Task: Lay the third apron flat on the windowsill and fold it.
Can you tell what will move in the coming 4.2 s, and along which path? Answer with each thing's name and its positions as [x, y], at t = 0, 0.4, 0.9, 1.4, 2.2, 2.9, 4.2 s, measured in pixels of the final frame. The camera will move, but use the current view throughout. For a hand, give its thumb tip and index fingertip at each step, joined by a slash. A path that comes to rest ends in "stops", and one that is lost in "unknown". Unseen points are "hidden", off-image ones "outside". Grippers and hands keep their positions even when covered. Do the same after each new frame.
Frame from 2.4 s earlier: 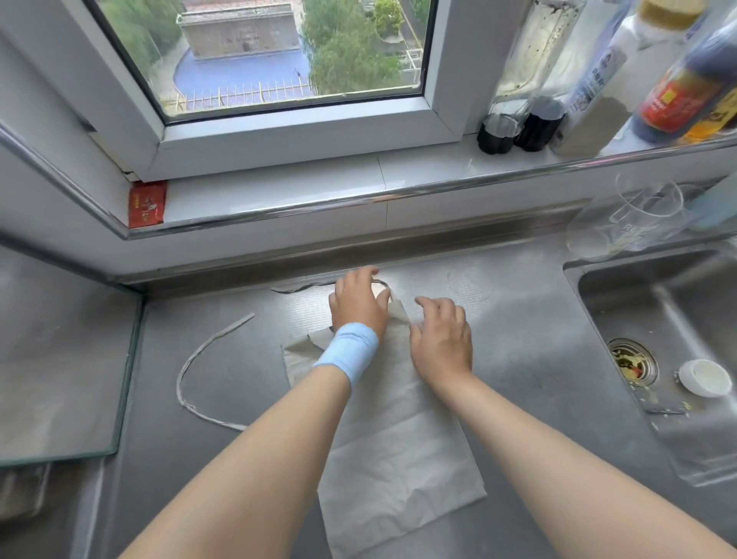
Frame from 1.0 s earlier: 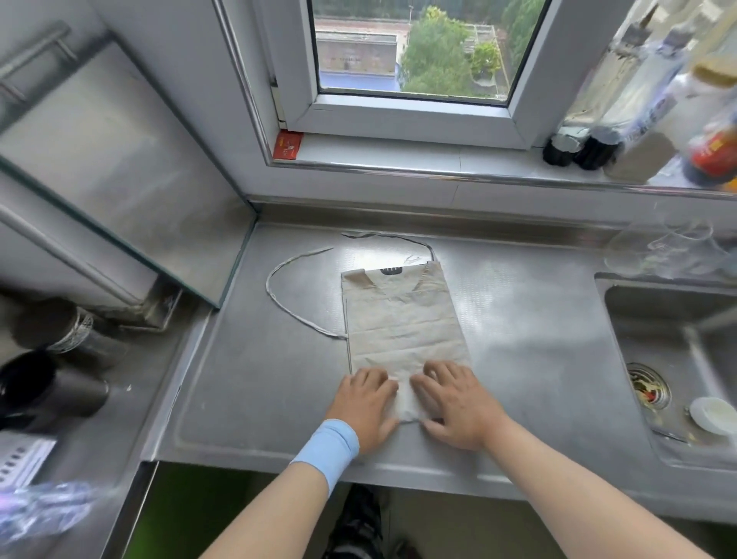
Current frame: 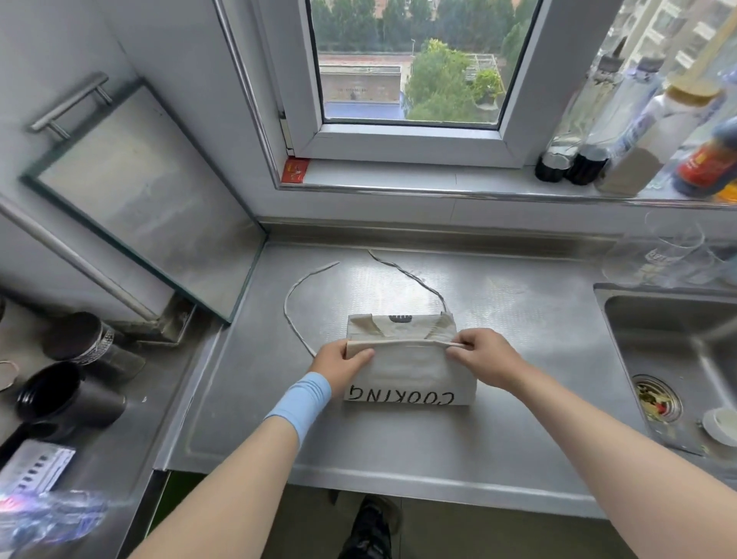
beige printed apron with white ties: [408, 361] [403, 354] [397, 354] [403, 352] [400, 333] [394, 334] [398, 329]
left hand: [372, 352]/[369, 350] [358, 346]/[358, 319] [373, 374]/[370, 346] [370, 383]/[388, 369] [362, 336]/[349, 347] [396, 350]/[403, 337] [373, 333]/[369, 335]
right hand: [452, 351]/[457, 360] [436, 338]/[442, 327] [420, 359]/[422, 327] [429, 400]/[424, 365] [440, 331]/[457, 337] [426, 322]/[426, 303] [418, 330]/[433, 336]

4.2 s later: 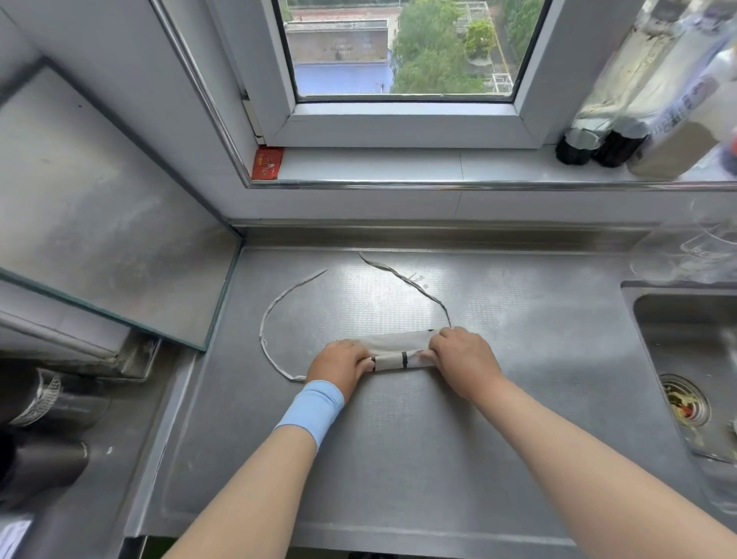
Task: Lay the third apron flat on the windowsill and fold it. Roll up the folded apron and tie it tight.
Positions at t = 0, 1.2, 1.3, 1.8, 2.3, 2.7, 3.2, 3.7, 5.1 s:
beige printed apron with white ties: [400, 350] [402, 366] [402, 364] [398, 363] [402, 366] [399, 363] [410, 372] [378, 452] [116, 187]
left hand: [371, 357]/[366, 358] [352, 397]/[369, 386] [366, 389]/[371, 383] [369, 354]/[361, 362] [391, 386]/[400, 347] [383, 381]/[389, 349] [382, 394]/[393, 388] [402, 460]/[405, 455] [137, 196]/[168, 200]
right hand: [423, 352]/[440, 357] [454, 389]/[440, 378] [448, 386]/[441, 377] [432, 355]/[435, 337] [424, 361]/[405, 332] [432, 373]/[423, 342] [452, 366]/[429, 343] [419, 395]/[418, 389] [156, 239]/[166, 259]

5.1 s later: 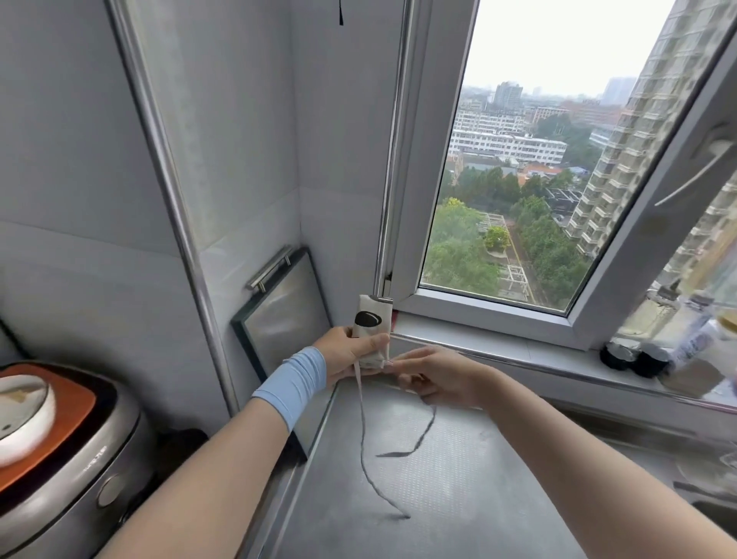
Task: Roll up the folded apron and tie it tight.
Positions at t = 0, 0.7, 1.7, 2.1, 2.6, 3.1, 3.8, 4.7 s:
beige printed apron with white ties: [372, 332] [395, 359] [397, 380] [388, 405] [394, 391] [399, 429] [423, 533] [433, 552]
left hand: [392, 341]/[382, 342] [399, 335]/[401, 351] [388, 354]/[393, 358] [374, 387]/[377, 391] [377, 369]/[390, 375] [392, 424]/[401, 407] [416, 515]/[421, 517] [432, 524]/[431, 529]
right hand: [389, 366]/[384, 378] [386, 320]/[386, 322] [431, 364]/[426, 377] [398, 364]/[394, 372] [411, 419]/[407, 429] [396, 405]/[391, 417] [422, 503]/[431, 496] [433, 512]/[433, 517]

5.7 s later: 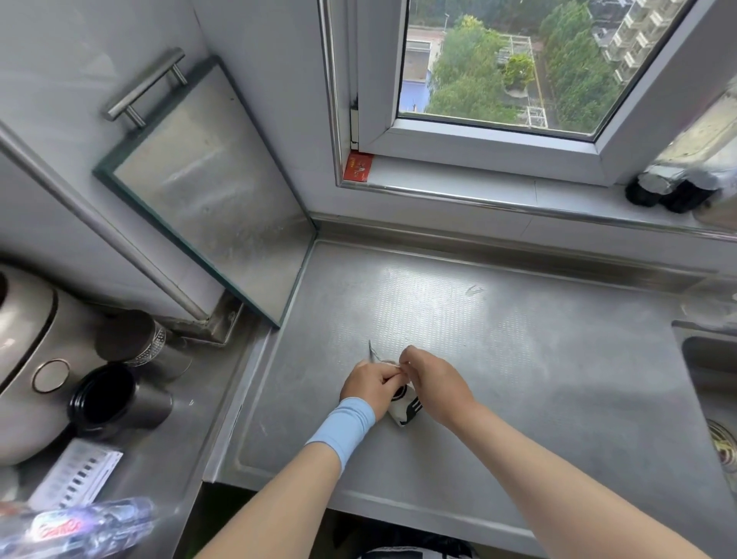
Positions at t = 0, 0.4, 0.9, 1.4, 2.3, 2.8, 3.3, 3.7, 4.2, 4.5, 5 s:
left hand: [406, 374]/[408, 385] [392, 375]/[397, 379] [380, 375]/[387, 375] [351, 401]/[364, 412] [378, 383]/[370, 397] [405, 379]/[404, 387] [410, 365]/[412, 374] [411, 368]/[412, 379] [406, 370]/[404, 384] [410, 370]/[400, 385] [405, 378]/[405, 382]
right hand: [406, 364]/[409, 372] [406, 376]/[409, 390] [398, 377]/[397, 385] [413, 371]/[412, 379] [410, 382]/[417, 390] [413, 383]/[419, 383] [410, 376]/[414, 380] [406, 374]/[418, 381] [410, 367]/[415, 374] [428, 363]/[416, 375] [409, 392]/[416, 395]

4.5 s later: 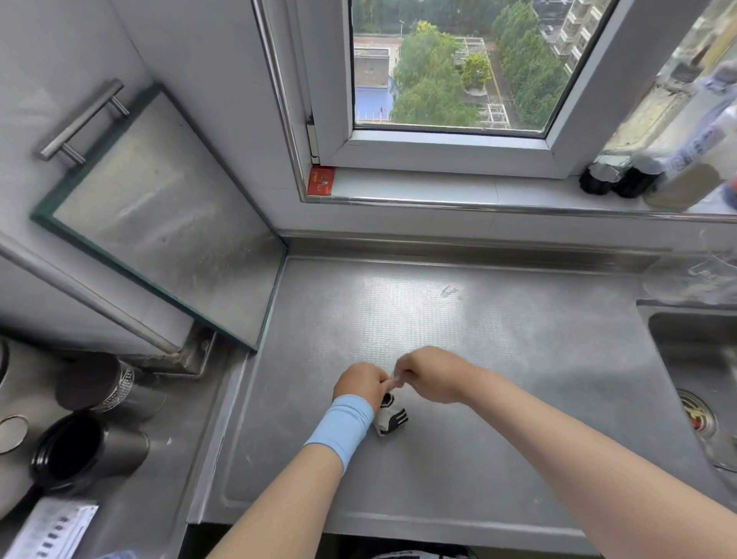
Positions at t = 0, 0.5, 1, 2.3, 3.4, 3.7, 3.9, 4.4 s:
beige printed apron with white ties: [388, 413] [381, 409] [385, 404] [375, 396] [357, 378] [359, 377] stops
left hand: [392, 379]/[384, 396] [388, 388]/[388, 392] [377, 382]/[378, 392] [351, 380]/[361, 391] [334, 372]/[337, 370] [342, 368]/[346, 368] [340, 354]/[342, 354] [358, 399]/[360, 364]
right hand: [409, 371]/[398, 384] [393, 402]/[400, 405] [392, 388]/[387, 366] [395, 378]/[396, 384] [375, 376]/[381, 382] [386, 377]/[388, 384] [373, 351]/[370, 332] [372, 381]/[371, 361]

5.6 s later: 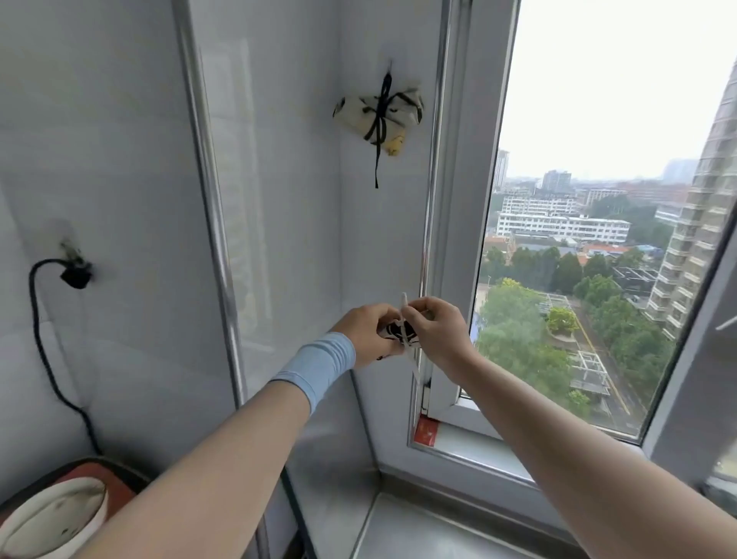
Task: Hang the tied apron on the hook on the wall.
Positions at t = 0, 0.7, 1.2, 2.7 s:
beige printed apron with white ties: [398, 332] [396, 192] [385, 103] [381, 110]
left hand: [403, 349]/[402, 319] [402, 151]/[403, 154] [385, 54]/[386, 64] [379, 105]/[379, 88]
right hand: [404, 307]/[403, 313] [407, 152]/[405, 160] [399, 44]/[399, 70] [393, 65]/[388, 85]

